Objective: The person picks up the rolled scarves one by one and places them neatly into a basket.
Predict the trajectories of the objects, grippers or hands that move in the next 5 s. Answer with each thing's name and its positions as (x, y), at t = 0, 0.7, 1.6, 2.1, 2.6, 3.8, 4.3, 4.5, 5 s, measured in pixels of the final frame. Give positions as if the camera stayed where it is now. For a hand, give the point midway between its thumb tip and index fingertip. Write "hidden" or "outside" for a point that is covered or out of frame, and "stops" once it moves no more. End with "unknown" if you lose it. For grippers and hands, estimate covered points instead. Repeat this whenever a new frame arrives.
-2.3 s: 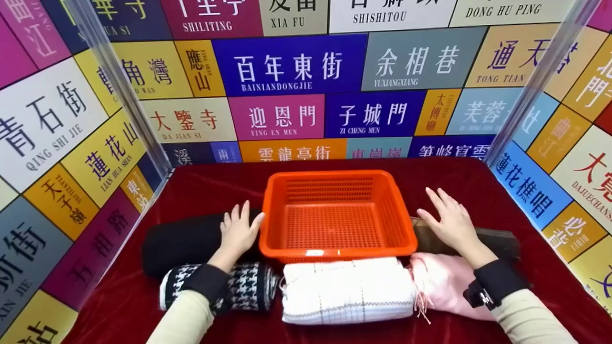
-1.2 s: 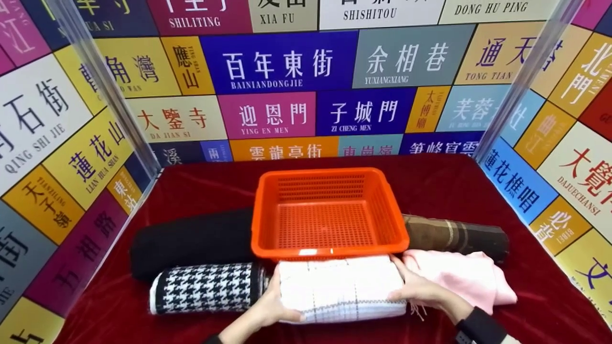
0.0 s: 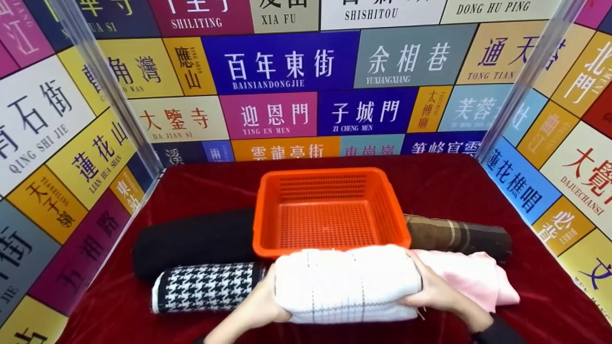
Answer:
white checked rolled scarf: (347, 285) (344, 198) (326, 195) (325, 203) stops
pink fringed rolled scarf: (463, 278) (463, 278) (463, 278) (463, 278) (463, 278) (463, 278) (450, 280) stops
left hand: (296, 280) (292, 193) (289, 192) (290, 191) (302, 178) (322, 285) (314, 282) (307, 281) (307, 281)
right hand: (402, 268) (403, 184) (369, 180) (371, 186) (374, 170) (460, 275) (458, 273) (458, 275) (448, 268)

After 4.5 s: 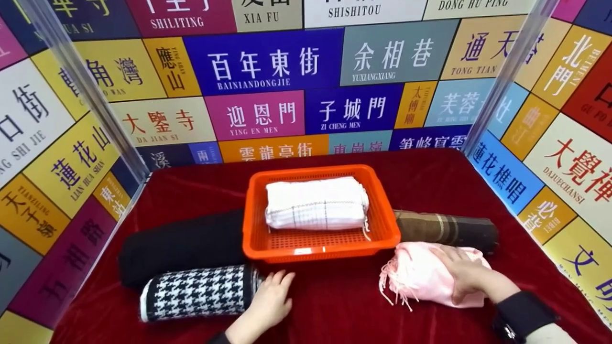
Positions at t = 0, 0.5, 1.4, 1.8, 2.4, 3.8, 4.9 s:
pink fringed rolled scarf: (437, 273) (436, 272) (400, 284) (346, 291) (326, 293) (328, 293) (334, 271)
left hand: (299, 281) (299, 281) (299, 267) (299, 259) (319, 279) (313, 286) (307, 255)
right hand: (448, 268) (438, 261) (404, 269) (359, 274) (336, 276) (352, 277) (366, 252)

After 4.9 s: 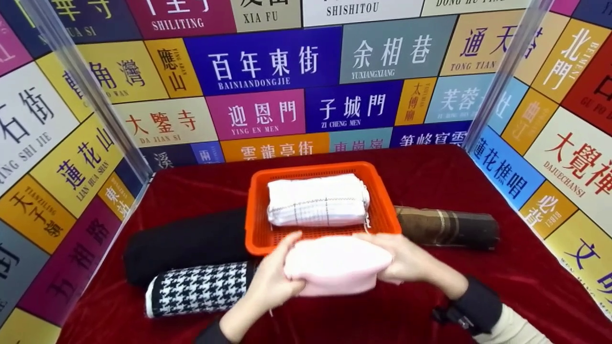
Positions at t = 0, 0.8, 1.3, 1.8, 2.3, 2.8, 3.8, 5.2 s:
pink fringed rolled scarf: (335, 266) (324, 217) (326, 227) stops
black and white houndstooth rolled scarf: (204, 290) (204, 290) (204, 290) (204, 290) (204, 290) (204, 290) (207, 287) (244, 287)
left hand: (308, 251) (306, 208) (309, 223) (309, 229) (312, 219) (291, 220) (216, 279) (250, 275)
right hand: (366, 247) (350, 203) (348, 218) (352, 228) (345, 211) (356, 211) (358, 257) (380, 258)

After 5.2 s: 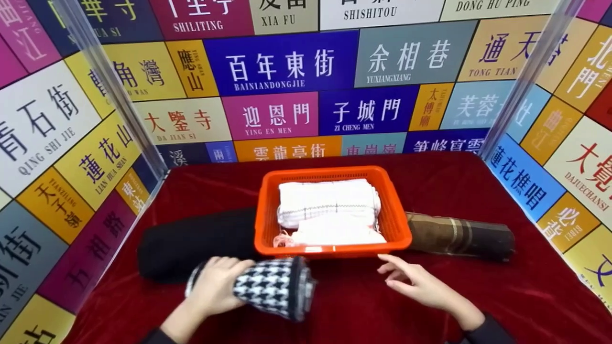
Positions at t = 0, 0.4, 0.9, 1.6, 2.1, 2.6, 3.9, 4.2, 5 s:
black and white houndstooth rolled scarf: (252, 286) (319, 296) (349, 289) (347, 292) (346, 294) (346, 295) (338, 210) (332, 208) (330, 217)
left hand: (259, 274) (323, 282) (352, 275) (332, 279) (320, 287) (318, 288) (311, 203) (308, 203) (321, 206)
right hand: (389, 265) (391, 262) (391, 263) (386, 282) (379, 284) (377, 285) (373, 194) (364, 193) (354, 204)

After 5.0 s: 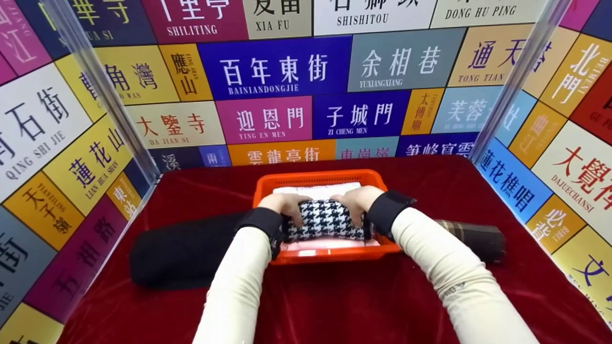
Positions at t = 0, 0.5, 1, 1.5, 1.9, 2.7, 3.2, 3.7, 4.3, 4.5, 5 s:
brown plaid rolled scarf: (454, 238) (454, 238) (454, 238) (454, 238) (452, 237) (457, 237) (471, 247) (392, 299) (337, 288) (335, 289) (339, 287)
left hand: (315, 209) (315, 210) (330, 193) (328, 276) (326, 285) (325, 292) (323, 292) (319, 269) (315, 280) (317, 284) (313, 280)
right hand: (349, 207) (351, 210) (389, 160) (441, 215) (438, 233) (445, 228) (461, 239) (389, 291) (336, 278) (341, 282) (375, 279)

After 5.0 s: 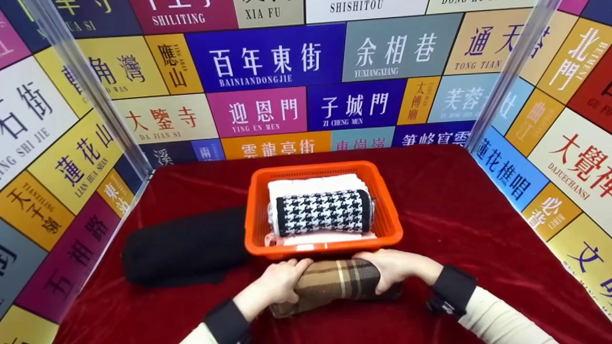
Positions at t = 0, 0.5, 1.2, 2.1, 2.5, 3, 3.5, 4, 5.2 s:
brown plaid rolled scarf: (335, 282) (333, 284) (331, 283) (331, 280) (332, 256) (330, 203) (321, 165) (319, 169) (317, 183)
left hand: (309, 274) (300, 279) (299, 274) (293, 275) (291, 251) (285, 203) (278, 162) (282, 162) (287, 184)
right hand: (372, 272) (374, 277) (375, 275) (375, 266) (378, 242) (384, 191) (375, 154) (365, 155) (357, 176)

